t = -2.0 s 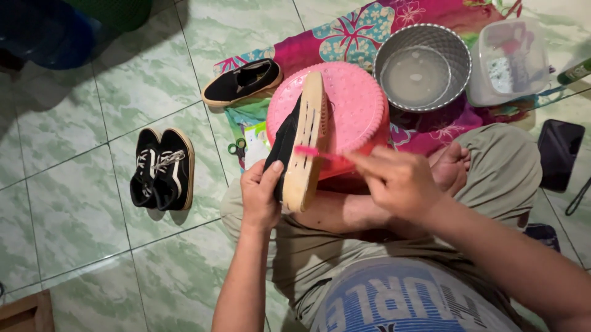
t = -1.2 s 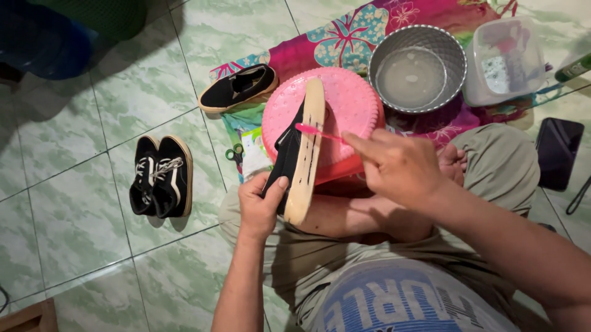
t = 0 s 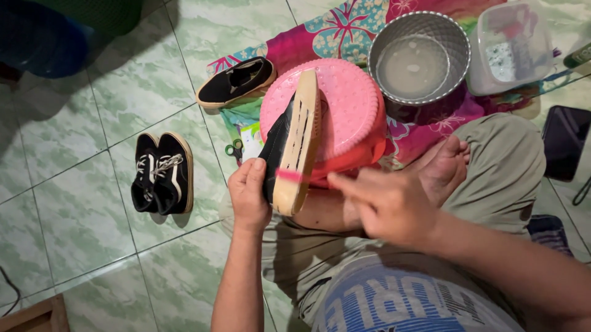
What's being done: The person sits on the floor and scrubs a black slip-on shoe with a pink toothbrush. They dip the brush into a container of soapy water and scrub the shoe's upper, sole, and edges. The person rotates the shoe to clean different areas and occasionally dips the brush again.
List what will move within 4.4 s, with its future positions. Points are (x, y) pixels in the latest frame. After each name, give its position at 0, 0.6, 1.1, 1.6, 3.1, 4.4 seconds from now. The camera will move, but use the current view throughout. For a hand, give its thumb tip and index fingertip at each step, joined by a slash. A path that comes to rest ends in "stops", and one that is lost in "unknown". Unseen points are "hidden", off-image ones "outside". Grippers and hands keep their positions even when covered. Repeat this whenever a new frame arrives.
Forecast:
black slip-on shoe: (293, 143) (303, 147) (306, 148) (302, 148) (294, 145) (292, 145)
pink toothbrush: (309, 180) (334, 132) (318, 111) (326, 131) (307, 101) (316, 123)
left hand: (256, 162)/(266, 172) (282, 172)/(282, 188) (286, 173)/(295, 179) (275, 168)/(284, 173) (264, 163)/(273, 171) (257, 163)/(267, 170)
right hand: (355, 187)/(333, 178) (362, 178)/(349, 143) (355, 147)/(328, 126) (357, 171)/(332, 147) (341, 129)/(317, 114) (353, 147)/(328, 136)

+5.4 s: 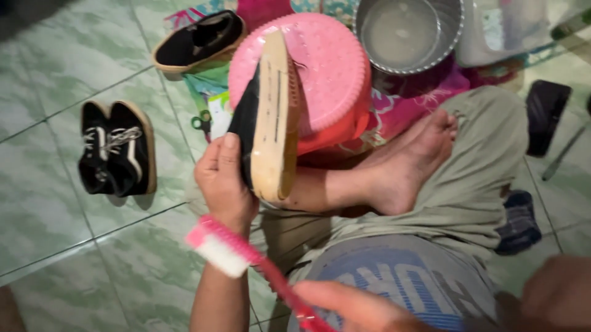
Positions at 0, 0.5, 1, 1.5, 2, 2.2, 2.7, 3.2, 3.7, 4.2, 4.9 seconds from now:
black slip-on shoe: (266, 115) (268, 120) (269, 125) (261, 125) (255, 126) (262, 130) (279, 135) (285, 141) (274, 139) (271, 138) (269, 136)
pink toothbrush: (311, 145) (322, 175) (304, 167) (286, 166) (284, 146) (291, 86) (290, 92) (306, 106) (297, 161) (302, 154) (285, 94)
left hand: (230, 138)/(241, 158) (237, 138)/(250, 151) (235, 139)/(250, 145) (223, 135)/(241, 144) (210, 136)/(229, 141) (226, 139)/(241, 147) (257, 150)/(266, 151) (267, 166)/(280, 172) (248, 157)/(262, 163) (242, 156)/(256, 162) (231, 156)/(246, 161)

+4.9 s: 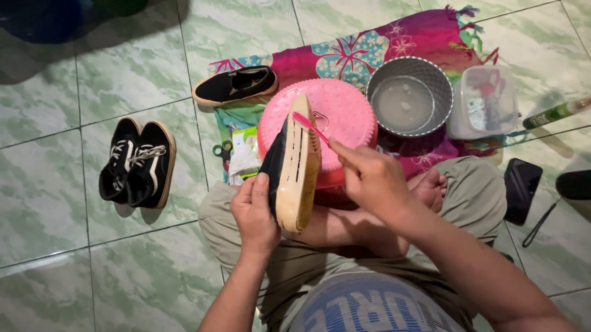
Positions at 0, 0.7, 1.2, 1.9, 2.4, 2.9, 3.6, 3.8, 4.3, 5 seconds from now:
black slip-on shoe: (292, 164) (292, 160) (301, 133) (299, 107) (292, 97) (297, 99) (292, 100) stops
pink toothbrush: (315, 130) (315, 189) (334, 163) (384, 185) (345, 149) (342, 153) (324, 115) (308, 92) (313, 103) (292, 79)
left hand: (257, 176)/(268, 182) (267, 170)/(272, 188) (282, 137)/(283, 165) (320, 127)/(316, 120) (304, 115)/(308, 115) (302, 113)/(307, 119) (305, 118)/(312, 124) (304, 118)/(309, 124) (303, 121)/(303, 111) (304, 123)/(303, 108)
right hand: (347, 161)/(329, 146) (366, 216)/(338, 198) (386, 200)/(356, 179) (408, 221)/(397, 200) (365, 177)/(355, 164) (369, 181)/(354, 170) (351, 147)/(334, 133) (337, 116)/(319, 103) (345, 128)/(325, 115) (327, 101)/(308, 91)

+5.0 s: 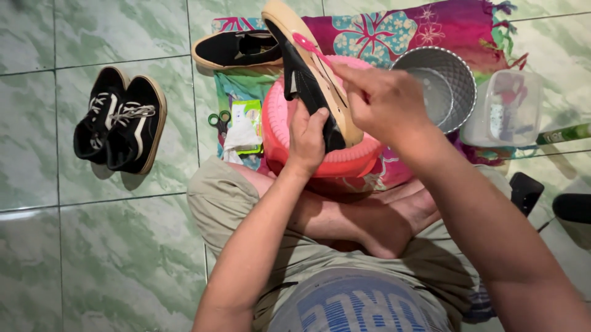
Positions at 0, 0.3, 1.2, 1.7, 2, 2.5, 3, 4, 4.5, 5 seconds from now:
black slip-on shoe: (312, 77) (314, 78) (315, 78) (316, 79) (316, 81) (317, 81) (316, 80) (320, 80) (322, 84) (327, 87)
pink toothbrush: (319, 54) (339, 81) (334, 57) (346, 74) (326, 57) (356, 121) (354, 122) (334, 51) (344, 69) (369, 138)
right hand: (355, 86)/(335, 71) (373, 108)/(354, 95) (376, 83)/(351, 70) (379, 95)/(365, 84) (365, 86)/(345, 68) (386, 151)/(370, 136) (376, 162)/(365, 141) (362, 80)/(350, 65) (370, 95)/(360, 84) (403, 157)/(389, 147)

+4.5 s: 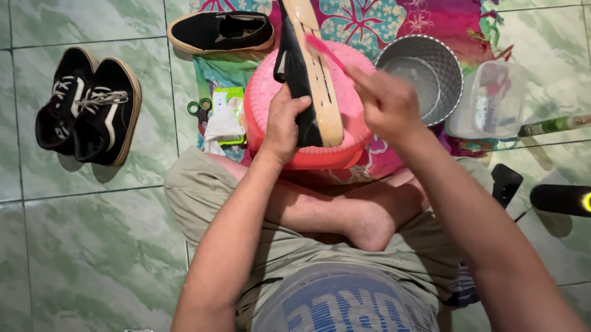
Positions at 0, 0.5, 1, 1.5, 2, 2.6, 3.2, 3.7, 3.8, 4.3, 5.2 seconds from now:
black slip-on shoe: (307, 72) (313, 75) (311, 78) (311, 75) (312, 73) (317, 71) (330, 80) (321, 83) (321, 89) (303, 95) (302, 99)
pink toothbrush: (331, 56) (357, 131) (346, 126) (337, 117) (333, 120) (355, 134) (369, 129) (356, 132) (359, 104) (332, 114) (326, 111)
left hand: (307, 97)/(311, 82) (311, 99)/(316, 85) (309, 99)/(313, 85) (309, 97)/(314, 86) (311, 97)/(315, 85) (319, 84)/(316, 65) (310, 57)/(313, 60) (303, 56)/(306, 64) (301, 61)/(305, 66) (278, 70)/(288, 73) (274, 79)/(281, 78)
right hand: (358, 85)/(347, 73) (391, 150)/(376, 140) (381, 154)/(366, 137) (370, 146)/(357, 136) (358, 151)/(349, 137) (386, 168)/(374, 154) (404, 167)/(390, 153) (396, 172)/(382, 153) (402, 156)/(385, 131) (381, 160)/(362, 142) (373, 157)/(361, 139)

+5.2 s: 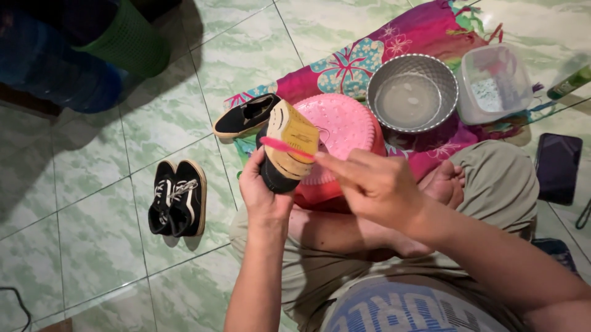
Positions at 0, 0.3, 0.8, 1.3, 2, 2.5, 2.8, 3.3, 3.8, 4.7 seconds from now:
black slip-on shoe: (289, 146) (276, 142) (275, 145) (264, 151) (273, 148) (271, 152) stops
pink toothbrush: (291, 150) (310, 172) (300, 173) (296, 162) (263, 176) (274, 179) (291, 173) (274, 179) (286, 174) (299, 164)
left hand: (266, 141)/(271, 138) (251, 137)/(259, 132) (251, 144)/(257, 136) (240, 156)/(246, 144) (249, 158)/(254, 145) (249, 161)/(251, 148) (249, 158)/(253, 146) (245, 159)/(249, 146) (242, 160)/(246, 146) (242, 160)/(253, 148)
right hand: (338, 169)/(319, 160) (359, 187)/(336, 180) (348, 182)/(324, 177) (332, 178)/(315, 169) (310, 179)/(288, 175) (322, 179)/(299, 179) (331, 176)/(313, 174) (323, 172)/(297, 171) (323, 160)/(304, 162) (324, 160)/(312, 156)

